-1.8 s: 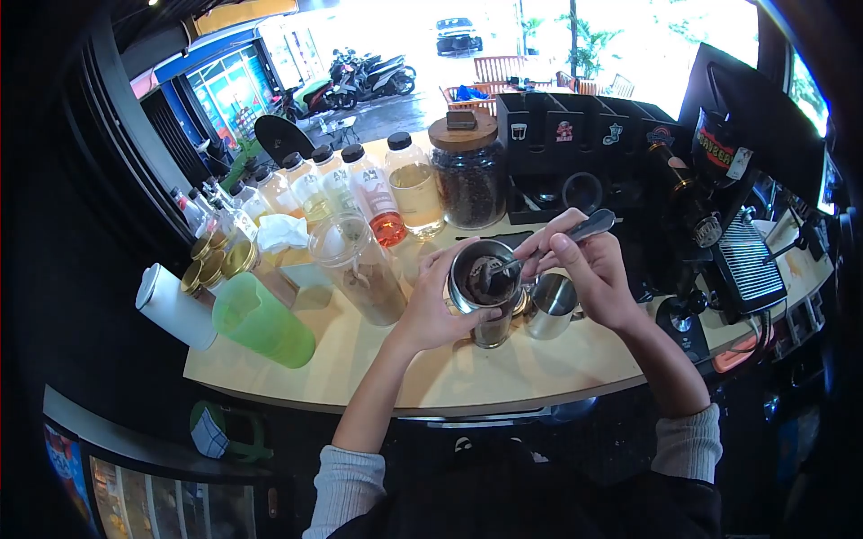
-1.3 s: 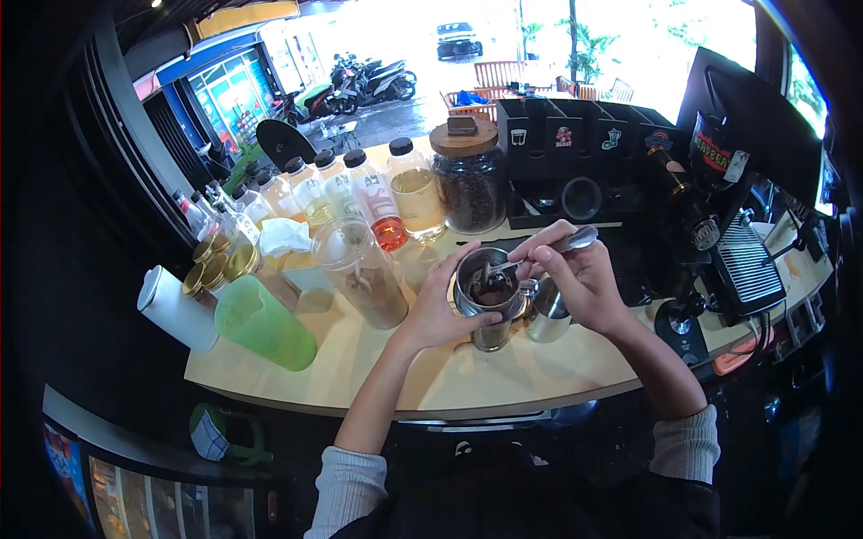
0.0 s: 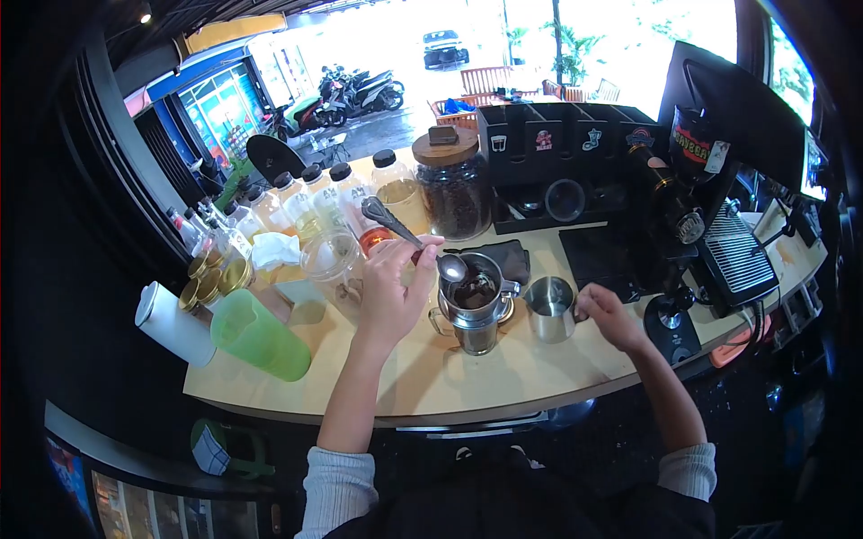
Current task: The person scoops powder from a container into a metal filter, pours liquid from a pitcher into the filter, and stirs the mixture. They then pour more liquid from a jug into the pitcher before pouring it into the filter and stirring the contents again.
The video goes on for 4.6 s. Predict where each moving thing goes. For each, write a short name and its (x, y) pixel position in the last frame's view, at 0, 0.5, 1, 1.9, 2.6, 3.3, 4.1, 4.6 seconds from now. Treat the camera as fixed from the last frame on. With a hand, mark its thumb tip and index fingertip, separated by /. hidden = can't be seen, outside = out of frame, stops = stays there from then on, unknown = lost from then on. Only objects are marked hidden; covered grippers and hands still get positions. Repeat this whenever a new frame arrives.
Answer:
metal spoon: (413, 239) (410, 244) (413, 243) (414, 243) (417, 247) (405, 254) (411, 254) (417, 254)
stainless steel pitcher: (550, 309) (540, 236) (509, 235) (516, 237) (514, 227) (503, 235) (526, 227) (510, 233)
left hand: (432, 248)/(437, 241) (428, 253)/(433, 243) (431, 252)/(436, 243) (431, 252)/(437, 242) (430, 258)/(435, 244) (419, 265)/(424, 249) (425, 264)/(430, 250) (430, 265)/(435, 251)
right hand: (579, 299)/(579, 308) (563, 205)/(571, 219) (512, 202)/(527, 207) (519, 202)/(534, 208) (508, 193)/(529, 199) (499, 203)/(517, 207) (521, 195)/(547, 199) (509, 201)/(527, 207)

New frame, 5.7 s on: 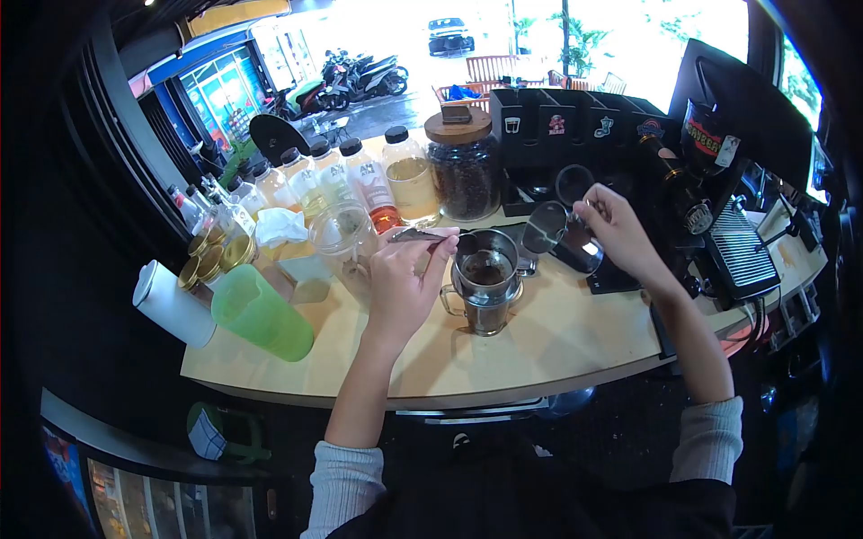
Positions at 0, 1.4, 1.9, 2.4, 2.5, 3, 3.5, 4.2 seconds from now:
metal spoon: (440, 237) (503, 251) (526, 251) (528, 256) (525, 257) (527, 246) (539, 236) (533, 235)
stainless steel pitcher: (562, 237) (543, 259) stops
left hand: (454, 240)/(452, 231) (492, 256)/(491, 243) (500, 292)/(460, 227) (500, 288)/(467, 235) (497, 285)/(464, 230) (485, 294)/(468, 224) (484, 297)/(476, 225) (480, 298)/(478, 227)
right hand: (573, 207)/(586, 218) (520, 272)/(505, 230) (524, 258)/(507, 242) (532, 262)/(517, 245) (530, 264)/(517, 250) (551, 254)/(539, 254) (567, 227)/(549, 238) (559, 214)/(539, 231)

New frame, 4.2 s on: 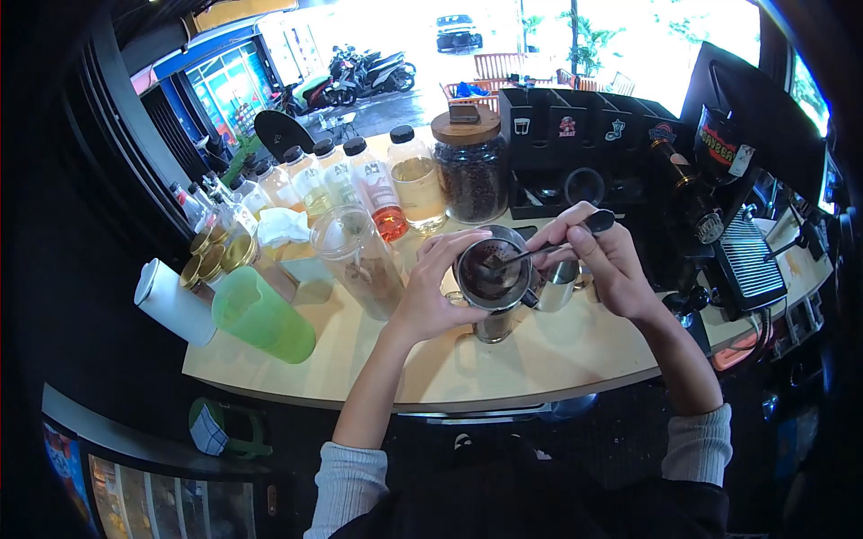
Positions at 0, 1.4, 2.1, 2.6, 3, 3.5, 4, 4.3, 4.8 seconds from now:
metal spoon: (543, 248) (555, 279) (548, 290) (550, 298) (552, 282) (553, 274) (557, 257) (551, 265) (552, 253)
right hand: (572, 227)/(549, 243) (549, 295)/(547, 276) (538, 309)/(534, 284) (546, 310)/(539, 298) (553, 283)/(538, 280) (555, 270)/(536, 279) (556, 240)/(538, 268) (550, 264)/(538, 279) (552, 244)/(536, 269)

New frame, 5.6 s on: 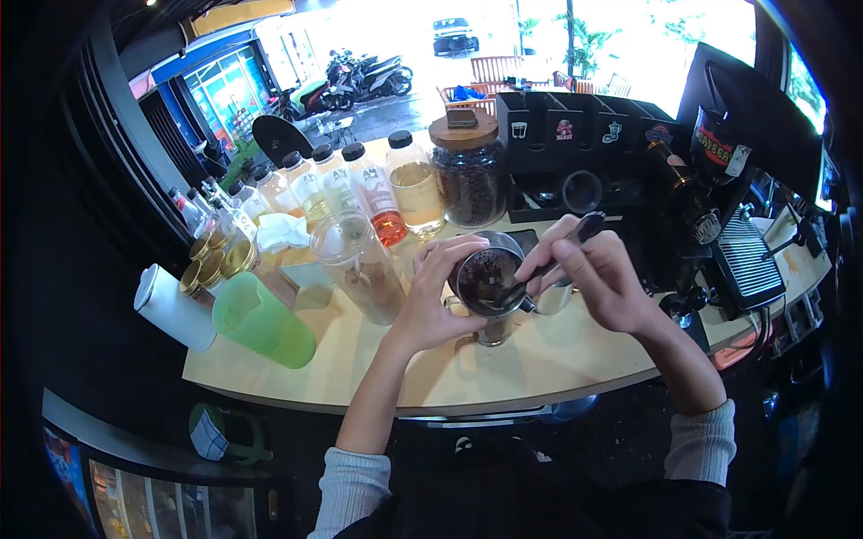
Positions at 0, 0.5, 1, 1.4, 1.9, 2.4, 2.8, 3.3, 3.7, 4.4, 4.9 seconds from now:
metal spoon: (550, 264) (538, 265) (535, 273) (544, 269) (553, 240) (539, 251) (469, 243) (437, 238) stops
stainless steel pitcher: (553, 292) (553, 292) (553, 292) (553, 292) (553, 292) (553, 292) (553, 292) (556, 284) (569, 250) (527, 223) (530, 225)
left hand: (487, 316)/(483, 246) (487, 316)/(487, 247) (488, 316)/(484, 247) (487, 316)/(480, 246) (495, 309)/(474, 245) (490, 288)/(466, 229) (480, 256)/(487, 242) (453, 243)/(460, 230) (448, 247)/(450, 232) stops
right hand: (559, 238)/(538, 266) (542, 254)/(530, 274) (545, 256)/(527, 283) (563, 250)/(537, 271) (578, 223)/(561, 225) (540, 251)/(535, 247) (545, 257)/(540, 227) (577, 284)/(577, 287) (594, 231)/(599, 244) (533, 196)/(549, 198) (531, 198)/(550, 199)

